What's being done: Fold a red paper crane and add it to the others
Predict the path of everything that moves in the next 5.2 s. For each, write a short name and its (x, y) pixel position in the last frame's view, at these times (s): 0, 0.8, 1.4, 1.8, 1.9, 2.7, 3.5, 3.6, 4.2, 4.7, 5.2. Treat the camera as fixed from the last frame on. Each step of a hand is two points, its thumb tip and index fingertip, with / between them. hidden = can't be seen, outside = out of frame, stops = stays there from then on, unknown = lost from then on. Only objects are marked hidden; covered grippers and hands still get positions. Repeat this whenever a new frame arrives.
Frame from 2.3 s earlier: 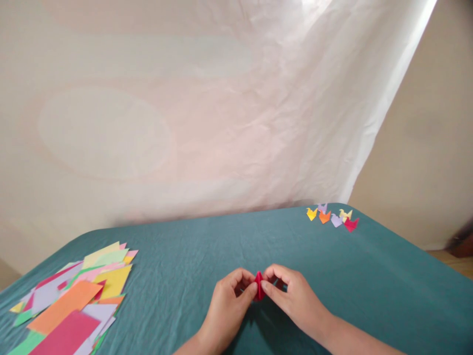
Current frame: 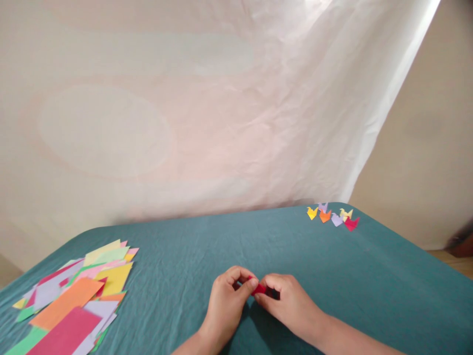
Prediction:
red folded origami paper: (259, 289) (258, 284) (264, 292) (263, 283) (264, 276) (256, 279) (256, 280) (257, 280) (261, 286) (264, 291) (256, 275)
left hand: (257, 279)/(257, 287) (258, 292)/(256, 300) (257, 294)/(260, 304) (253, 284)/(255, 283) (251, 280)/(249, 280) (254, 284)/(260, 283) (259, 283)/(259, 288) (261, 285)/(260, 291) (259, 287)/(263, 297) (263, 292)/(263, 305) (257, 281)/(254, 283)
right hand: (258, 293)/(265, 306) (262, 283)/(263, 290) (261, 283)/(263, 291) (266, 271)/(266, 279) (267, 266)/(266, 273) (260, 285)/(257, 278) (264, 281)/(261, 285) (263, 284)/(263, 285) (262, 283)/(262, 286) (264, 278)/(264, 284) (263, 279)/(260, 279)

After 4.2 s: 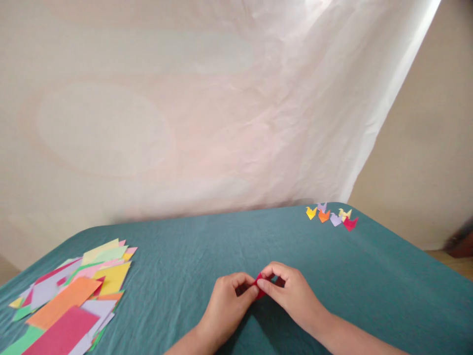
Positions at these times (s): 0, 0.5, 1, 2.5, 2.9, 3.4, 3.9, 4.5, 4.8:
red folded origami paper: (259, 286) (263, 291) (255, 275) (256, 284) (257, 282) (257, 283) (260, 283) (261, 279) (259, 277)
left hand: (258, 287)/(261, 297) (261, 292)/(261, 304) (256, 281)/(253, 283) (257, 285)/(253, 276) (255, 280)/(255, 289) (257, 281)/(257, 290) (258, 282)/(257, 289) (255, 280)/(253, 289) (261, 285)/(264, 285)

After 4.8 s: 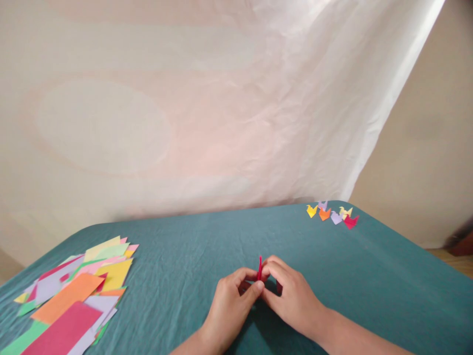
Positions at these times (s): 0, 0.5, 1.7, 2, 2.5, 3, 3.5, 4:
left hand: (262, 282)/(265, 282) (257, 276)/(257, 283) (254, 278)/(256, 280) (256, 280)/(254, 276) (255, 279)/(258, 287) (258, 280)/(257, 287) (258, 279)/(257, 285) (255, 276)/(252, 276)
right hand: (262, 286)/(263, 287) (262, 275)/(263, 279) (264, 280)/(261, 281) (262, 273)/(258, 273) (261, 278)/(262, 285) (261, 279)/(262, 287) (261, 279)/(264, 286) (262, 276)/(265, 283)

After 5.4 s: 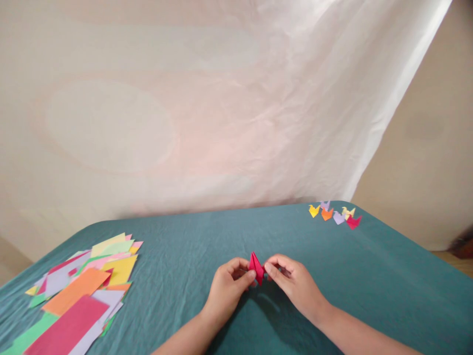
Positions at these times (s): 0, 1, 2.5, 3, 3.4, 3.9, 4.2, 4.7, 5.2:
left hand: (256, 273)/(256, 274) (258, 274)/(257, 277) (263, 277)/(264, 281) (257, 273)/(258, 283) (260, 281)/(260, 288) (258, 274)/(255, 275) (262, 275)/(259, 274) (262, 275)/(260, 277) (262, 278)/(261, 283)
right hand: (266, 267)/(265, 277) (265, 271)/(263, 278) (265, 275)/(264, 275) (263, 276)/(265, 284) (263, 275)/(259, 271) (262, 277)/(264, 280) (262, 272)/(266, 280) (260, 277)/(265, 287) (261, 276)/(259, 273)

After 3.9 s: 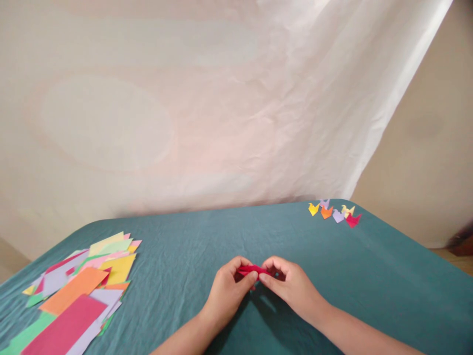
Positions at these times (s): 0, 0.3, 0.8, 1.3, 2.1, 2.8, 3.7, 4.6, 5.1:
left hand: (257, 273)/(255, 274) (261, 273)/(258, 273) (261, 274)/(260, 276) (261, 277)/(260, 282) (259, 277)/(261, 284) (256, 276)/(260, 280) (253, 270)/(254, 283) (252, 273)/(252, 284) (247, 265)/(250, 267)

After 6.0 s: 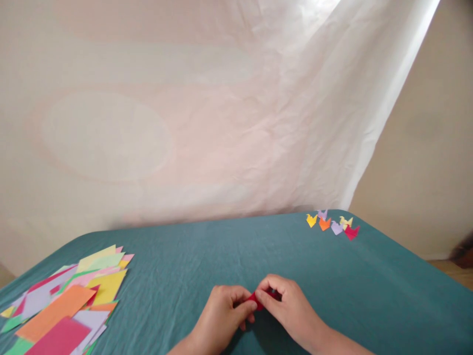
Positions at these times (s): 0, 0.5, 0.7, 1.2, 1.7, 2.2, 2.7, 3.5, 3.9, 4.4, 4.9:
red folded origami paper: (256, 300) (256, 290) (257, 293) (253, 296) (254, 301) (253, 307) (247, 293) (251, 297) (256, 295) (259, 298) (255, 307)
left hand: (254, 304)/(257, 319) (254, 298)/(255, 304) (254, 300)/(254, 306) (255, 295)/(249, 302) (255, 294)/(253, 297) (243, 276)/(242, 273) (250, 281)/(245, 293) (253, 303)/(250, 309) (254, 305)/(256, 318) (258, 304)/(258, 293) (255, 302)/(256, 305)
right hand: (258, 292)/(259, 305) (259, 290)/(259, 296) (256, 297)/(258, 305) (256, 296)/(259, 308) (252, 300)/(259, 318) (254, 309)/(259, 323) (252, 302)/(257, 315) (256, 293)/(259, 304) (255, 296)/(257, 303) (256, 293)/(259, 302) (258, 294)/(259, 301)

